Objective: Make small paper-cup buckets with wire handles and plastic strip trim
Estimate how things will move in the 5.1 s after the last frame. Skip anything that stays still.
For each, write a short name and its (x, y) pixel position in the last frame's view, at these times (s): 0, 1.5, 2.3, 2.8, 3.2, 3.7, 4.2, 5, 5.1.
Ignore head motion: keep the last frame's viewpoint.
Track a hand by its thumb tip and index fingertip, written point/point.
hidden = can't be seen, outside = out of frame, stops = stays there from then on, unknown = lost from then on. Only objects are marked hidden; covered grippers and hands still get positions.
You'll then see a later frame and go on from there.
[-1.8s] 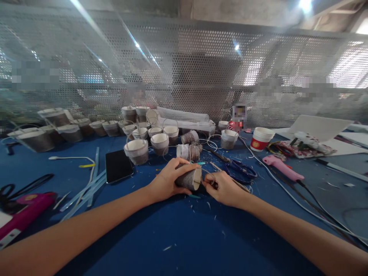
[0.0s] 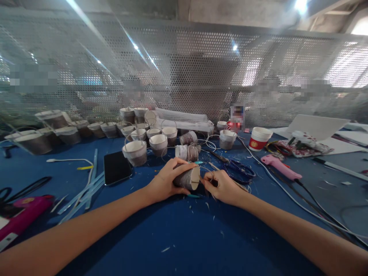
grey-wrapped paper cup bucket with wire handle: (189, 178) (189, 177) (189, 178) (189, 178) (189, 178) (188, 178) (189, 177) (180, 171) (182, 174)
right hand: (203, 182)/(210, 190) (204, 183)/(212, 189) (203, 183)/(212, 189) (203, 183)/(211, 189) (203, 183)/(211, 189) (203, 184)/(210, 190) (200, 181)/(208, 188) (207, 180)/(210, 154) (206, 181)/(210, 150)

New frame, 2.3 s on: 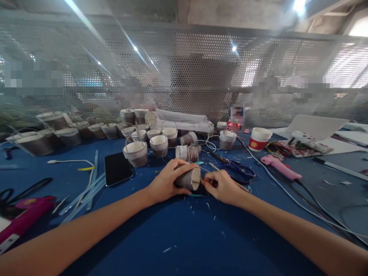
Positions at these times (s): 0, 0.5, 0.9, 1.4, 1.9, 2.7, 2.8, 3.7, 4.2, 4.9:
grey-wrapped paper cup bucket with wire handle: (189, 179) (189, 178) (189, 178) (189, 178) (190, 177) (181, 171) (183, 174) (190, 188) (192, 190) (185, 169)
right hand: (204, 183)/(212, 189) (204, 183)/(212, 190) (204, 184)/(212, 189) (204, 184)/(210, 190) (201, 181)/(209, 189) (208, 180)/(210, 155) (207, 181)/(210, 151) (207, 174)/(200, 169) (207, 174)/(199, 169) (220, 169)/(206, 156)

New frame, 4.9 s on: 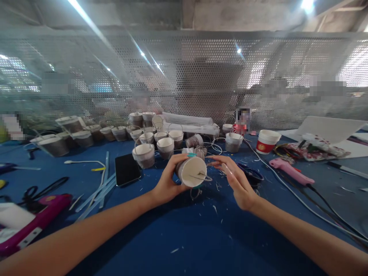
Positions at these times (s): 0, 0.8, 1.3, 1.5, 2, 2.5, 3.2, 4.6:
grey-wrapped paper cup bucket with wire handle: (192, 171) (204, 174) (204, 178) (204, 180) (205, 177) (204, 178) (204, 178) (202, 173)
left hand: (194, 186)/(188, 159) (198, 199)/(197, 160) (200, 202)/(201, 167) (200, 200)/(207, 172) (202, 205)/(205, 186) (202, 196)/(209, 194) (202, 196)/(207, 195) (204, 195)/(194, 159)
right hand: (227, 172)/(213, 158) (203, 187)/(205, 160) (209, 185)/(201, 166) (208, 183)/(199, 165) (213, 179)/(202, 162) (214, 179)/(202, 161) (217, 180)/(201, 161) (203, 191)/(203, 166)

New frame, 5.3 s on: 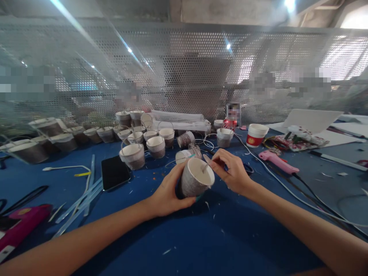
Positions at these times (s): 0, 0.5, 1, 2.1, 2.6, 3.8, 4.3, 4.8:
grey-wrapped paper cup bucket with wire handle: (197, 178) (198, 179) (198, 179) (197, 179) (191, 174) (184, 181) (186, 177) (181, 173)
light pink hot glue gun: (277, 161) (277, 161) (277, 161) (277, 161) (277, 161) (277, 161) (280, 155) (231, 156)
left hand: (195, 199)/(193, 161) (195, 200)/(193, 164) (195, 201)/(194, 165) (194, 200)/(191, 163) (193, 194)/(184, 158) (185, 192)/(184, 164) (178, 177)/(190, 164) (173, 170)/(183, 161)
right hand: (210, 163)/(214, 167) (212, 161)/(213, 168) (212, 161)/(214, 170) (212, 165)/(215, 168) (192, 202)/(191, 163) (251, 147)/(256, 136) (262, 148)/(272, 151) (233, 165)/(238, 168)

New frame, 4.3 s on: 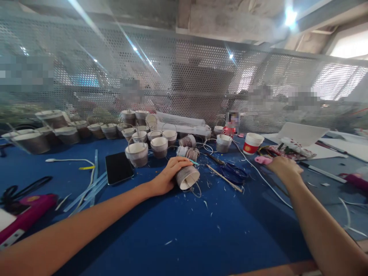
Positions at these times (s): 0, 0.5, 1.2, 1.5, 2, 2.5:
light pink hot glue gun: (273, 162) (235, 159) (207, 177) stops
left hand: (180, 176)/(192, 165) (176, 170)/(186, 162) stops
right hand: (258, 155)/(266, 159) (231, 168)/(235, 172) (205, 189)/(206, 187) stops

